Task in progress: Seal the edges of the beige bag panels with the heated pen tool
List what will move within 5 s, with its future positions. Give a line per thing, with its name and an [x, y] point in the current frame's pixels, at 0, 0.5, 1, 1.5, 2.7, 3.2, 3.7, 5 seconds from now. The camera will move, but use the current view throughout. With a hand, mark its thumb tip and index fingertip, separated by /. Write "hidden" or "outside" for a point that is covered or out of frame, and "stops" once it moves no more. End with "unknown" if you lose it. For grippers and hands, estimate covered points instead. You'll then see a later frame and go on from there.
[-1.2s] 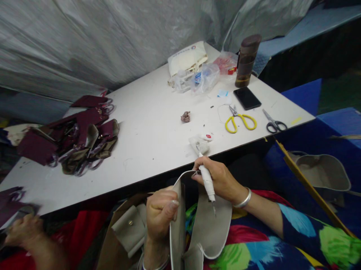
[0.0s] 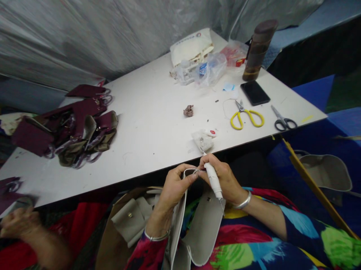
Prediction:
white wrapped heated pen tool: [213, 180] [260, 157] [238, 139] [231, 134] [231, 140] [234, 148] [232, 134] [227, 141]
beige bag with snap flap: [195, 223] [142, 223] [195, 210] [193, 201] [201, 205] [199, 201] [194, 200] [200, 206]
left hand: [198, 175]/[197, 170] [124, 175]/[126, 183] [222, 165]/[216, 169] [213, 160]/[210, 164] [217, 165]/[214, 167] [215, 164]/[211, 167] [210, 162]/[205, 165] [214, 166]/[210, 168]
right hand: [199, 173]/[201, 169] [238, 146]/[230, 142] [220, 138]/[220, 140] [215, 134]/[215, 138] [216, 146]/[220, 156] [218, 150]/[220, 159] [216, 133]/[217, 140] [211, 150]/[217, 157]

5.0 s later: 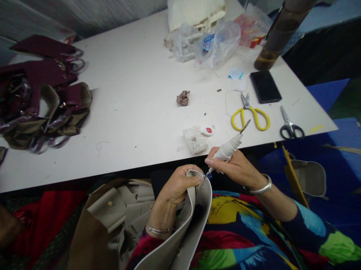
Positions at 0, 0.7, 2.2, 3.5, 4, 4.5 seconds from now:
white wrapped heated pen tool: [227, 151] [259, 197] [252, 224] [247, 237] [244, 230] [242, 221]
beige bag with snap flap: [183, 231] [188, 240] outside outside outside [177, 246]
left hand: [206, 180]/[201, 177] [215, 183]/[207, 181] [215, 215]/[215, 210] [208, 229]/[206, 209] outside unknown
right hand: [206, 160]/[212, 168] [222, 193]/[225, 197] [220, 223]/[226, 212] [222, 228]/[222, 218] [222, 218]/[222, 209] [219, 209]/[221, 203]

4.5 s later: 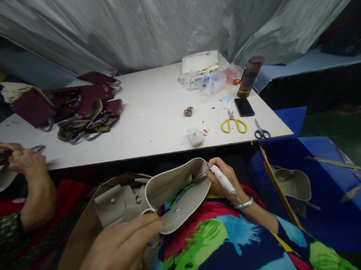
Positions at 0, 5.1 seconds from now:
white wrapped heated pen tool: [223, 179] [146, 206]
beige bag with snap flap: [178, 195] [131, 187]
right hand: [208, 172]/[209, 169] [137, 179]/[134, 185]

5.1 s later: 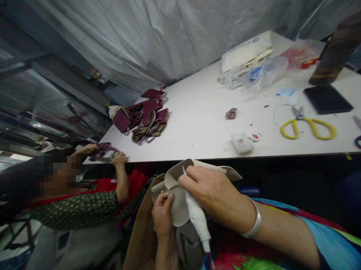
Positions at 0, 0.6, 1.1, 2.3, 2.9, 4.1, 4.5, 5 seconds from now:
white wrapped heated pen tool: [197, 214] [281, 174] [243, 189] [263, 193] [295, 162] [266, 141] [276, 139] [268, 143]
beige bag with snap flap: [183, 191] [157, 234] [211, 219] [220, 218] [234, 203] [239, 190] [239, 194] [243, 197]
right hand: [188, 185]/[185, 190] [230, 163]/[225, 158] [222, 185]/[222, 168] [235, 176]/[237, 179] [263, 149]/[266, 153] [248, 139]/[251, 142] [258, 140]/[257, 149] [251, 147]/[258, 156]

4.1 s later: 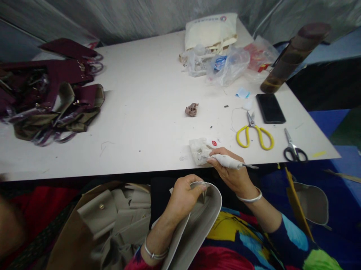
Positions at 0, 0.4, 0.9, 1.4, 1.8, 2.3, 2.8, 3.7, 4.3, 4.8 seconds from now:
white wrapped heated pen tool: [227, 161] [237, 162] [229, 165] [227, 166] [242, 160] [230, 159] [232, 167] [226, 170] [228, 200] [219, 209]
beige bag with snap flap: [195, 225] [193, 231] [198, 236] [201, 236] [195, 233] [192, 232] [191, 235] [196, 237] [197, 246] [187, 269]
left hand: [205, 186]/[206, 187] [206, 188]/[206, 189] [211, 193]/[211, 194] [211, 195]/[212, 198] [205, 189]/[204, 190] [204, 188]/[202, 189] [204, 190]/[205, 192] [205, 192]/[203, 192] [206, 193]/[206, 195] [210, 206]/[214, 207]
right hand: [209, 158]/[211, 158] [219, 162]/[217, 169] [212, 170]/[217, 180] [209, 172]/[217, 182] [221, 155]/[219, 159] [213, 156]/[213, 158] [212, 173]/[216, 180] [209, 173]/[211, 180] [209, 195]/[212, 184] [205, 209]/[208, 199]

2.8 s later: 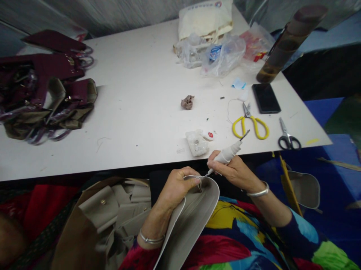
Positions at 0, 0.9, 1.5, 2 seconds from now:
white wrapped heated pen tool: [227, 155] [221, 159] [223, 187] [215, 196]
beige bag with snap flap: [189, 221] [193, 222] [194, 230] [186, 251]
left hand: [201, 180]/[202, 181] [201, 181]/[200, 182] [203, 182]/[203, 184] [206, 194]/[210, 195]
right hand: [208, 162]/[211, 169] [204, 162]/[207, 170] [205, 184]/[208, 173] [202, 197]/[205, 187]

